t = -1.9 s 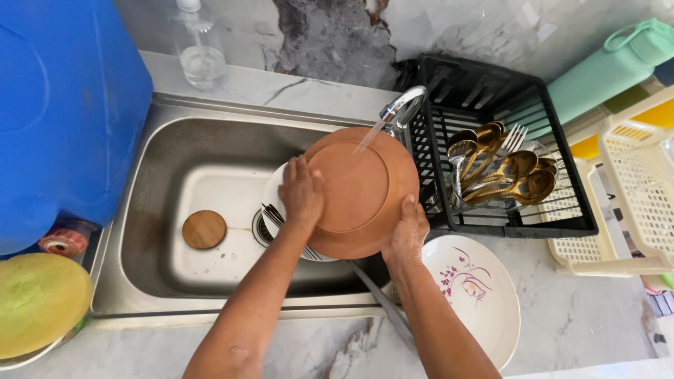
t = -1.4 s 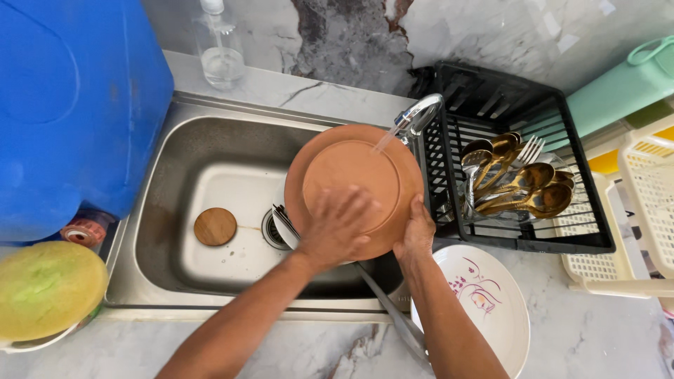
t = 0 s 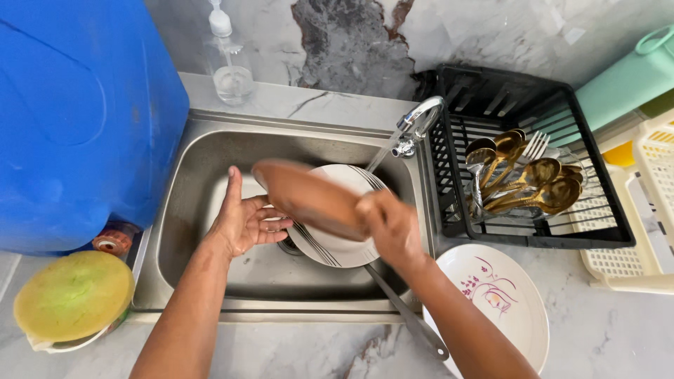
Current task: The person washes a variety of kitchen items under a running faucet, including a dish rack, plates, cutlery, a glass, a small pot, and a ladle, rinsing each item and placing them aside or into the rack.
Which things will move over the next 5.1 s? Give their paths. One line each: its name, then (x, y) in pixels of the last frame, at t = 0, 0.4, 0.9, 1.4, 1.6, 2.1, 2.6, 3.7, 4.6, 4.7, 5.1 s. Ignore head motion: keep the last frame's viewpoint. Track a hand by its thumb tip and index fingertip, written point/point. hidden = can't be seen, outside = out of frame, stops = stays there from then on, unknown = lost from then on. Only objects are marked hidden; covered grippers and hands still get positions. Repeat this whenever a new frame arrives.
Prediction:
terracotta-backed plate with white face: (316, 200) (338, 209) (335, 209) (386, 199) (420, 251) (544, 358) (502, 326) (508, 313) stops
white plate with black stripes: (337, 223) (337, 223) (337, 223) (337, 223) (350, 220) (366, 229) (357, 228) (345, 193) (347, 208) (359, 220) (346, 203)
left hand: (234, 168)/(279, 198) (275, 199)/(283, 194) (276, 203)/(281, 200) (294, 191)/(287, 190) (298, 208)/(276, 207) (299, 220)/(283, 218) (287, 217)/(280, 213) (359, 181)/(340, 156) (349, 228)/(344, 228) (345, 219)/(345, 214) (322, 156)/(325, 124)
right hand: (364, 203)/(362, 206) (363, 240)/(356, 215) (308, 265)/(298, 233) (434, 218)/(434, 209) (490, 305)/(486, 295) outside outside/(495, 371) (406, 189)/(401, 186) (398, 187)/(398, 188) (401, 183)/(377, 193) (399, 184)/(392, 187)

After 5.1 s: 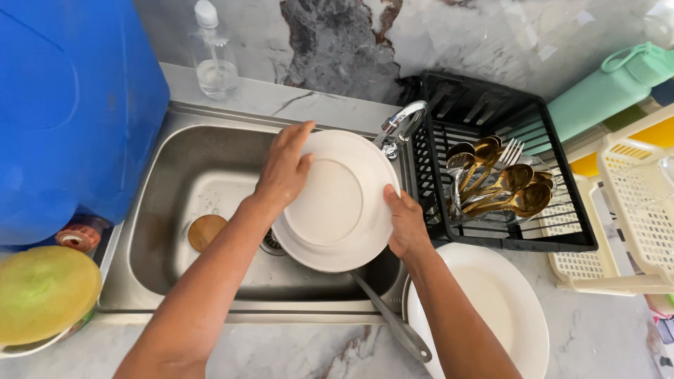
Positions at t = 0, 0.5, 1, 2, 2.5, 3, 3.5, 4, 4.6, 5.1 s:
white plate with black stripes: (335, 201) (342, 192) (327, 168) (323, 192) (330, 212) (308, 207) (377, 246) (507, 361) (482, 321) (482, 321)
clear glass plate: (342, 239) (342, 239) (342, 239) (342, 239) (342, 239) (342, 239) (342, 239) (401, 245) (375, 240) (358, 209)
left hand: (309, 154)/(314, 122) (286, 190)/(273, 174) (364, 232)/(369, 197) (250, 146)/(270, 170) (275, 199)/(276, 186) (271, 171)/(272, 176) (282, 198)/(263, 195) (290, 218)/(280, 213) (269, 222)/(269, 214) (281, 204)/(282, 195)
right hand: (385, 185)/(378, 188) (402, 186)/(392, 192) (390, 167)/(381, 173) (359, 199)/(359, 204) (337, 206)/(344, 177) (311, 257)/(303, 231) (435, 305)/(431, 296) outside (480, 357)/(468, 319) (375, 199)/(385, 201)

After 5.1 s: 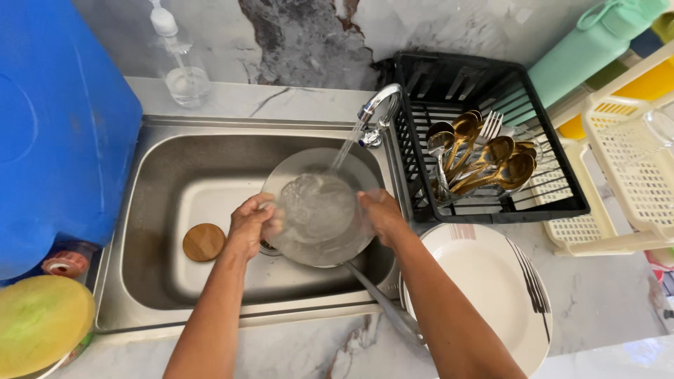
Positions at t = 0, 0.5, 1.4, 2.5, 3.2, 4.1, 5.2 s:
clear glass plate: (320, 206) (326, 201) (318, 196) (331, 180) (324, 204) (508, 318) (477, 302)
long-handled slotted metal spatula: (360, 277) (360, 277) (360, 277) (360, 277) (360, 277) (353, 276) (356, 236)
left hand: (270, 205)/(271, 196) (354, 195)/(341, 170) (282, 174)/(282, 170) (283, 187)/(277, 185) (264, 195)/(278, 202) (327, 230)/(292, 214) (321, 178)/(315, 182)
right hand: (362, 190)/(374, 190) (375, 189)/(367, 193) (374, 164)/(359, 183) (393, 171)/(379, 182) (366, 175)/(362, 196) (522, 376)/(536, 369) (361, 263)/(359, 232)

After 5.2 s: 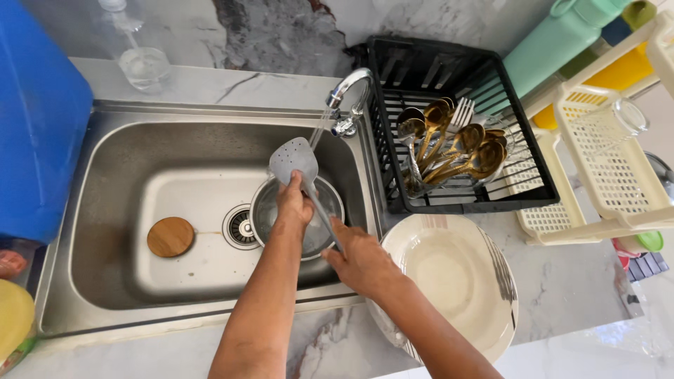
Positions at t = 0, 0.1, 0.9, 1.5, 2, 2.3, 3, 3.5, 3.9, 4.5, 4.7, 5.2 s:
long-handled slotted metal spatula: (327, 224) (322, 221) (267, 138) (282, 164) (478, 257) (487, 293) (480, 284) stops
small stainless steel pot: (298, 215) (298, 215) (298, 215) (298, 215) (298, 215) (297, 209) (294, 217) (256, 216) (251, 191) (297, 183) (292, 188) (297, 176)
left hand: (296, 168)/(291, 172) (293, 164)/(286, 169) (253, 106)/(251, 102) (251, 111)/(238, 111) (312, 209)/(305, 195) (317, 241)/(315, 228) (253, 231)/(259, 216) (234, 206)/(224, 200) (260, 229)/(250, 212) (270, 240)/(269, 219) (238, 191)/(221, 190) (262, 171)/(252, 174)
right hand: (332, 251)/(332, 221) (331, 247)/(324, 220) (296, 117)/(288, 118) (301, 191)/(298, 170) (548, 293)/(525, 260) (539, 323)/(521, 304) (485, 290)/(476, 259) (260, 252)/(264, 230) (280, 198)/(278, 192) (343, 178)/(336, 179) (342, 189)/(337, 190) (335, 179)/(329, 185)

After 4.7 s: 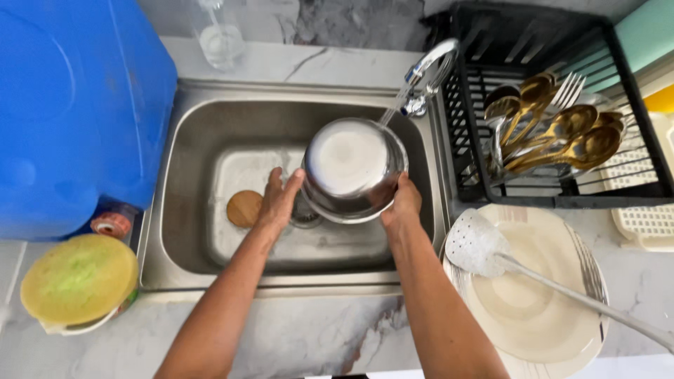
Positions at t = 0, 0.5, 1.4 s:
small stainless steel pot: (355, 169) (363, 157) (353, 193)
left hand: (302, 170)/(283, 168) (324, 151)/(313, 154) (323, 187)/(313, 180)
right hand: (404, 173)/(398, 173) (399, 162)/(393, 168) (404, 106)/(398, 84)

